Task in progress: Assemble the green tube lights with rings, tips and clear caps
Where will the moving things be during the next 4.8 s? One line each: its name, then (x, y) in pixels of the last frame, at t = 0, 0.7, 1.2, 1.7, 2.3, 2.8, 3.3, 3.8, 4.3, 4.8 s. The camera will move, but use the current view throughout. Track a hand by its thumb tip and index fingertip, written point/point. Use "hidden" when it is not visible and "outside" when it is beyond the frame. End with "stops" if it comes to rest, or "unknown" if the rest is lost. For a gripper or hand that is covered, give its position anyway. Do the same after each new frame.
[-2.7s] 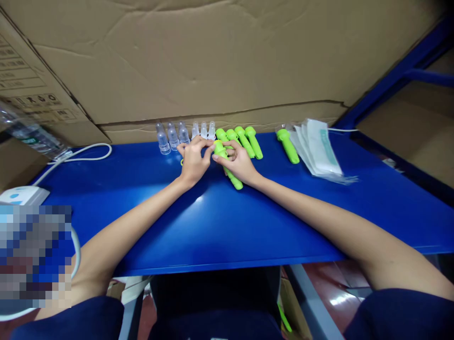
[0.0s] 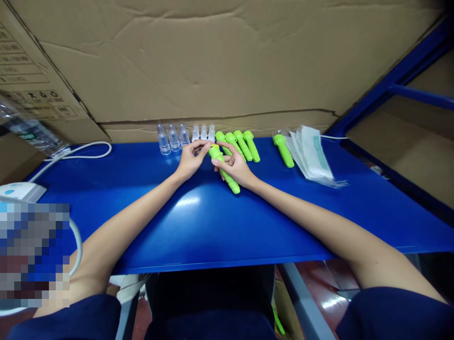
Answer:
green tube light: (225, 170) (227, 169) (227, 170) (227, 170) (227, 171) (227, 171) (215, 166) (218, 164) (224, 164) (225, 164)
right hand: (211, 162)/(215, 144) (214, 158)/(214, 146) (212, 160)/(216, 147) (212, 160)/(218, 147) (212, 160)/(221, 150) (212, 160)/(222, 150) (211, 160)/(214, 142) (215, 158)/(213, 141) (213, 163)/(215, 138) (212, 162)/(218, 139)

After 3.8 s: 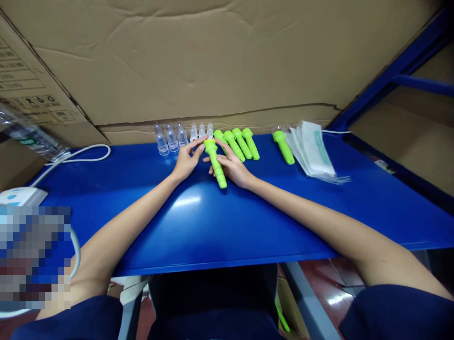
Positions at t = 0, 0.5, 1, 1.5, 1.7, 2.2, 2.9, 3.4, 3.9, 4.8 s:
left hand: (208, 145)/(210, 138) (208, 147)/(211, 141) (207, 150)/(212, 142) (209, 153)/(216, 144) (210, 151)/(213, 140) (213, 151)/(208, 146) stops

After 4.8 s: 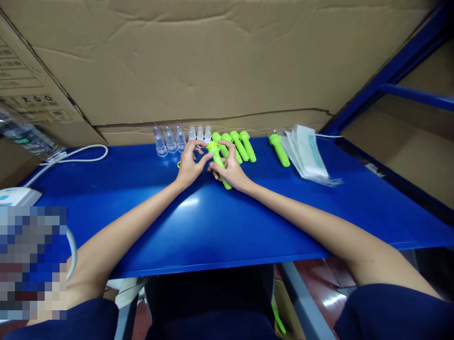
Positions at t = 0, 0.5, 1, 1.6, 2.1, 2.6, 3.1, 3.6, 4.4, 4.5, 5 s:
right hand: (209, 165)/(217, 146) (209, 165)/(216, 147) (210, 156)/(212, 152) (211, 154)/(212, 158) (211, 155)/(213, 149) (208, 161)/(214, 144) (209, 163)/(213, 145) (212, 163)/(214, 144) stops

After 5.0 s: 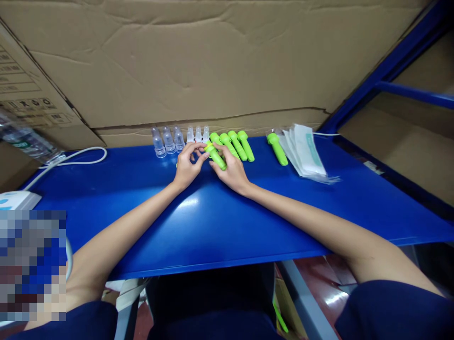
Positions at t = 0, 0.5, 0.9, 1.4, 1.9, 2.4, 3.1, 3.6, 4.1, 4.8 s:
right hand: (212, 163)/(212, 145) (211, 163)/(214, 147) (212, 163)/(214, 146) (212, 163)/(211, 143) (212, 158)/(215, 140) (209, 160)/(214, 143) (207, 164)/(216, 153) (208, 161)/(213, 152) (204, 168)/(210, 157) (204, 168)/(209, 160)

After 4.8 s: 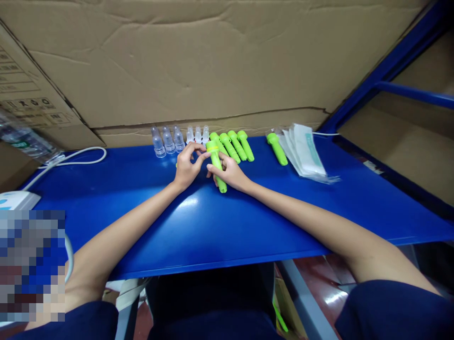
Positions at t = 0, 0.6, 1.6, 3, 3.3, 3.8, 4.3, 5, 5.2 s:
green tube light: (217, 167) (220, 164) (218, 164) (220, 162) (219, 162) (220, 160) (221, 160) (223, 161) (237, 142)
yellow-green ring: (212, 147) (217, 147) (214, 148) (217, 148) (215, 147) (216, 148) (217, 148) (220, 145) (238, 126)
left hand: (210, 152)/(205, 152) (213, 154)/(210, 150) (207, 152)/(209, 149) (209, 153)/(214, 149) (208, 153)/(210, 148) (210, 154)/(210, 150) (210, 155)/(212, 152) (215, 162)/(221, 157) (209, 154)/(215, 148)
right hand: (204, 168)/(209, 160) (203, 168)/(210, 151) (206, 165)/(216, 147) (206, 161)/(216, 142) (207, 162)/(219, 145) (209, 161)/(222, 145) (210, 161)/(218, 146) (213, 154)/(218, 141) (227, 140)/(233, 125)

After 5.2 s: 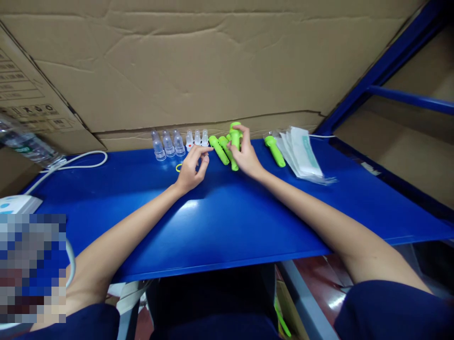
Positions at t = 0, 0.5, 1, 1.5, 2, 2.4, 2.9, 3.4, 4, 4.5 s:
green tube light: (235, 146) (256, 145) (253, 149) stops
yellow-green ring: (236, 131) (254, 135) (252, 141) stops
green tube light: (275, 151) (274, 148) (273, 146) (271, 149) (264, 149) (264, 144) (219, 169) (218, 172) (218, 170) (216, 168)
yellow-green ring: (180, 167) (180, 167) hidden hidden hidden (191, 158) (195, 152) (201, 154) (204, 151) (203, 150)
left hand: (208, 157)/(214, 152) (192, 156)/(188, 157) (187, 172)/(180, 171) (186, 171)/(183, 171) (188, 165)/(185, 166) (192, 155)/(191, 158) (196, 148)/(195, 152) (206, 154)/(201, 155) (210, 156)/(205, 151) (211, 153)/(211, 146)
right hand: (226, 143)/(231, 129) (251, 144)/(256, 130) (265, 137)/(269, 132) (264, 144)/(273, 137) (258, 145)/(264, 139) (261, 136)/(266, 130) (208, 162)/(209, 152) (205, 167)/(207, 156) (206, 165)/(202, 148) (204, 164)/(209, 148)

